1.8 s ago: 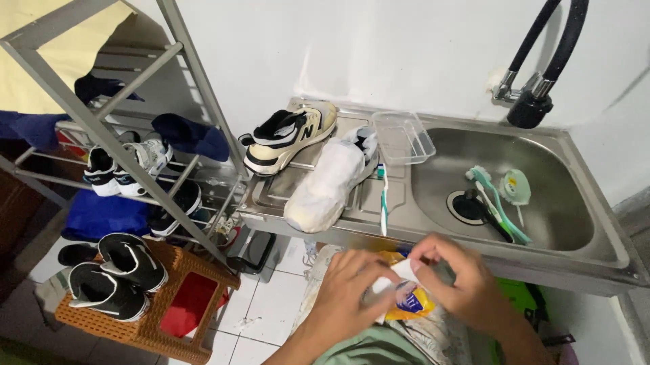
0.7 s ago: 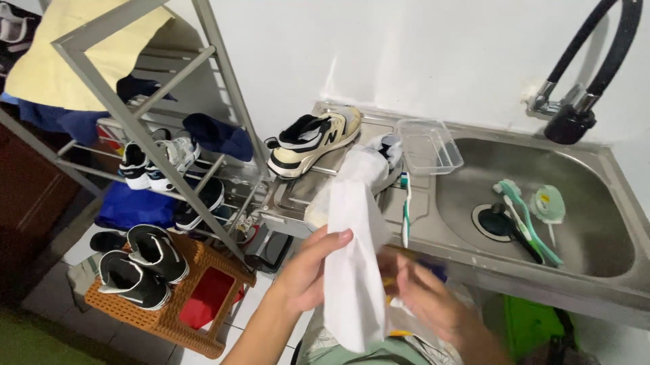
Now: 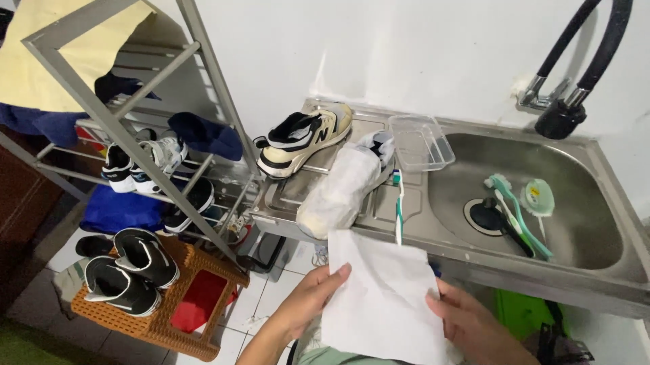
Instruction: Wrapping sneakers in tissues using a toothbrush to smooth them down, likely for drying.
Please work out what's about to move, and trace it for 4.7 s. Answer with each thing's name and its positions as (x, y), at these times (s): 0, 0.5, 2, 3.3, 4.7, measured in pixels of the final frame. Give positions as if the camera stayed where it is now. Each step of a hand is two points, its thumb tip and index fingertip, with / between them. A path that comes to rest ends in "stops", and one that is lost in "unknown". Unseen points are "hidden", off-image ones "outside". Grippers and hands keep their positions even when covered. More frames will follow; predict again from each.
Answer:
white tissue sheet: (381, 297) (414, 288) (381, 297) (291, 235) (368, 303)
left hand: (346, 267)/(360, 277) (355, 295)/(363, 285) (334, 294)/(334, 297) (278, 212)/(280, 222) (353, 287)/(352, 290)
right hand: (427, 292)/(406, 284) (462, 316)/(457, 268) (416, 280)/(407, 260) (418, 158)/(411, 167) (451, 240)/(425, 233)

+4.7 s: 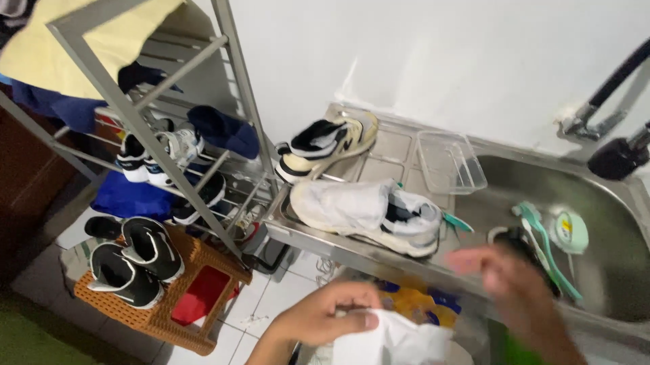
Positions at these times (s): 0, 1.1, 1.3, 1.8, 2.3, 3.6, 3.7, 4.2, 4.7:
white tissue sheet: (391, 340) (425, 327) (437, 266) (450, 134) (441, 147) (471, 130) (478, 118) (499, 74) (477, 117)
left hand: (375, 318)/(374, 322) (374, 308)/(371, 318) (389, 233)/(390, 233) (431, 104)/(417, 109) (426, 116)/(439, 124) (444, 115)/(432, 115) (446, 112)/(432, 114) (446, 88)/(464, 126) (456, 89)/(455, 94)
right hand: (483, 273)/(452, 260) (472, 317)/(488, 343) (496, 258)/(493, 278) (485, 135)/(506, 118) (455, 153)/(448, 144) (493, 109)/(479, 95) (494, 98)/(480, 82) (522, 54)/(513, 24) (508, 120)/(512, 100)

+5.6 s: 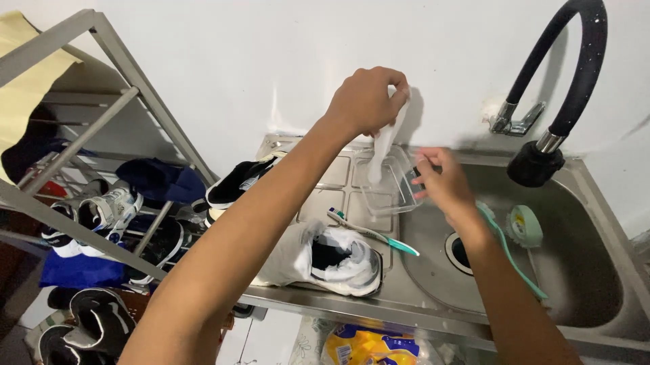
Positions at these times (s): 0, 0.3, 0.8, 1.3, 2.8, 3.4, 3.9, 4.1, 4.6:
white tissue sheet: (386, 137) (401, 141) (414, 126) (404, 128) (391, 175) (391, 169) (390, 168) (389, 172) (335, 271)
left hand: (397, 95)/(403, 101) (410, 84)/(410, 98) (427, 62)/(428, 82) (423, 71)/(420, 87) (365, 133)/(370, 134) (353, 138)/(356, 136) (342, 131)/(346, 127) (333, 139)/(340, 134) (268, 258)/(281, 248)
right hand: (417, 159)/(419, 157) (425, 149)/(416, 153) (446, 144)/(401, 159) (434, 150)/(426, 151) (422, 155)/(420, 160) (426, 144)/(425, 147) (434, 143)/(434, 141) (433, 144)/(432, 141) (387, 240)/(390, 244)

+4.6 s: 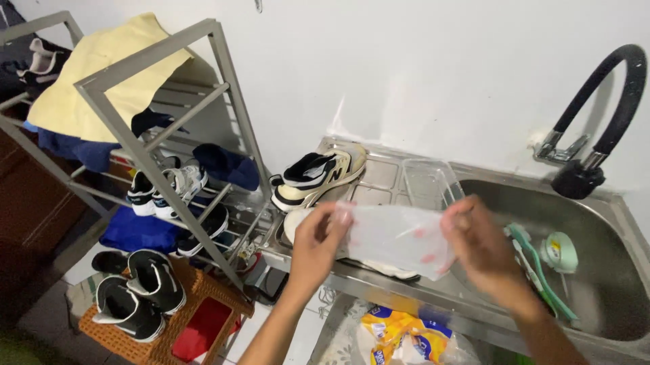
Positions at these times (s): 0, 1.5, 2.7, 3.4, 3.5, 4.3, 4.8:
white tissue sheet: (396, 238) (375, 260) (364, 248) (385, 248) (386, 250) (382, 251) (374, 252)
left hand: (347, 216)/(354, 212) (331, 248)/(331, 247) (332, 244)/(329, 247) (383, 256)/(369, 245) (383, 252)/(370, 245) (385, 239)/(379, 226) (343, 256)/(327, 201)
right hand: (444, 219)/(442, 227) (412, 242)/(413, 242) (392, 229)/(395, 224) (394, 216)/(400, 219) (398, 215)/(398, 210) (385, 254)/(395, 244) (396, 263)/(419, 218)

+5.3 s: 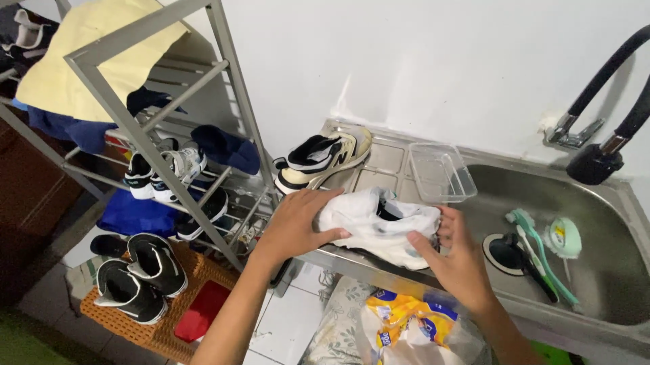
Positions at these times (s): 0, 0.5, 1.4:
left hand: (348, 236)/(343, 190) (415, 297)/(412, 242) (377, 237)/(363, 195)
right hand: (413, 237)/(436, 211) (424, 232)/(436, 223) (427, 224)/(442, 216)

